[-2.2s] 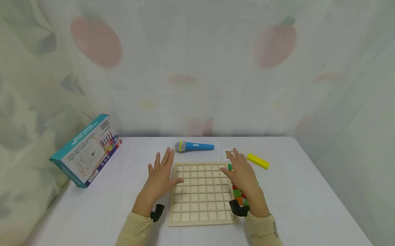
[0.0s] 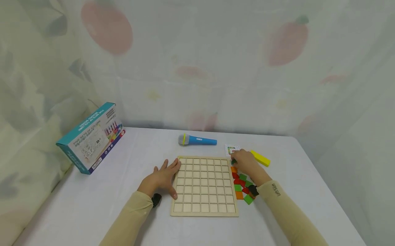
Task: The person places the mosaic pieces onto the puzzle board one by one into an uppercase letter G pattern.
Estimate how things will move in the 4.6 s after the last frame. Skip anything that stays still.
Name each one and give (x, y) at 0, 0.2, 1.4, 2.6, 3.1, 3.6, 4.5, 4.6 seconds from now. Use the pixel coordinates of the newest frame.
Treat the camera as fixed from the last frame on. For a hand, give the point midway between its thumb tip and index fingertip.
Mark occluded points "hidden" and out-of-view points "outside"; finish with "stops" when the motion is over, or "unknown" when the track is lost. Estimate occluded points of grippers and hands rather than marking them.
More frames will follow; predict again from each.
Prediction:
dark green quarter-circle tile: (233, 161) (231, 158) (188, 166) stops
light green square tile: hidden hidden (255, 178) hidden hidden (255, 178) (215, 165) (211, 165)
right hand: (228, 163) (225, 160) (183, 168) (215, 162) (236, 169) (250, 181) (209, 168) (205, 168)

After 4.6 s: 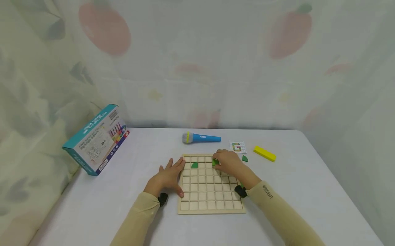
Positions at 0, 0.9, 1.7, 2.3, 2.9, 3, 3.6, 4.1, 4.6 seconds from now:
light green square tile: (215, 163) (201, 165) stops
orange square tile: (239, 166) (239, 166) (239, 166) (239, 166) (239, 165) (239, 163) (215, 163) (209, 165) (209, 165)
right hand: (210, 165) (195, 167) (209, 162) (235, 166) (236, 166) (235, 165) (210, 164) (204, 166) (203, 168)

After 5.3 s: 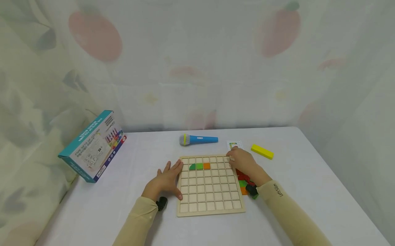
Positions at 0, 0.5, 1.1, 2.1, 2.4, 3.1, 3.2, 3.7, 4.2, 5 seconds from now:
dark green quarter-circle tile: (242, 157) (242, 157) (242, 157) (214, 164) stops
light green square tile: (247, 172) (247, 172) (247, 172) (247, 172) (247, 172) (247, 172) (247, 172) (247, 172) (246, 171) (233, 163)
right hand: (224, 160) (236, 159) (235, 160) (207, 166) (206, 167) (226, 162) (231, 162) (243, 171) (241, 172) (226, 165)

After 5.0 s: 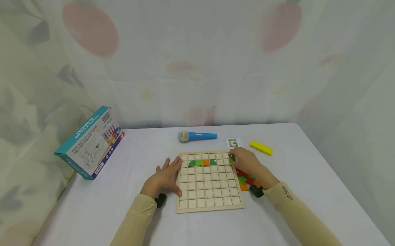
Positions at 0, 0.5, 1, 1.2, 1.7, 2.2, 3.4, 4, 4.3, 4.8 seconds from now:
light green square tile: (232, 159) (197, 168) (192, 171) stops
orange square tile: (257, 184) (257, 184) (257, 184) (257, 184) (257, 184) hidden (255, 178) (206, 171) (196, 175) (191, 178)
right hand: (225, 161) (191, 169) (185, 172) (184, 172) (186, 168) (226, 167) (250, 180) (202, 173) (192, 176) (187, 180)

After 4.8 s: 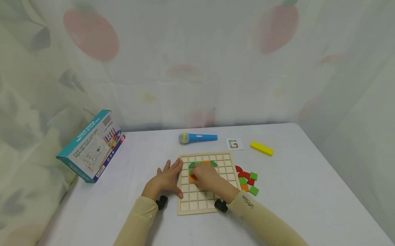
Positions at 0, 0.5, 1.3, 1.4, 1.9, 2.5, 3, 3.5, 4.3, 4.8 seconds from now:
light green square tile: (254, 191) (254, 191) (254, 190) (254, 189) (254, 189) (251, 187) (213, 182) (194, 186) stops
right hand: (188, 181) (189, 182) (220, 174) (229, 175) (250, 191) (249, 190) (210, 184) (191, 187) (195, 184) (241, 180)

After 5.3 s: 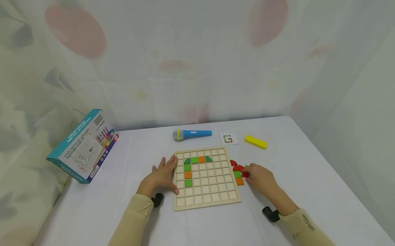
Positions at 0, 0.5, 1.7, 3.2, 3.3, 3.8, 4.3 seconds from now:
red quarter-circle tile: (246, 175) (248, 180) (250, 182) (203, 180) (196, 183) (189, 190) (189, 190)
right hand: (241, 178) (242, 186) (244, 184) (197, 184) (190, 186) (183, 192) (184, 193)

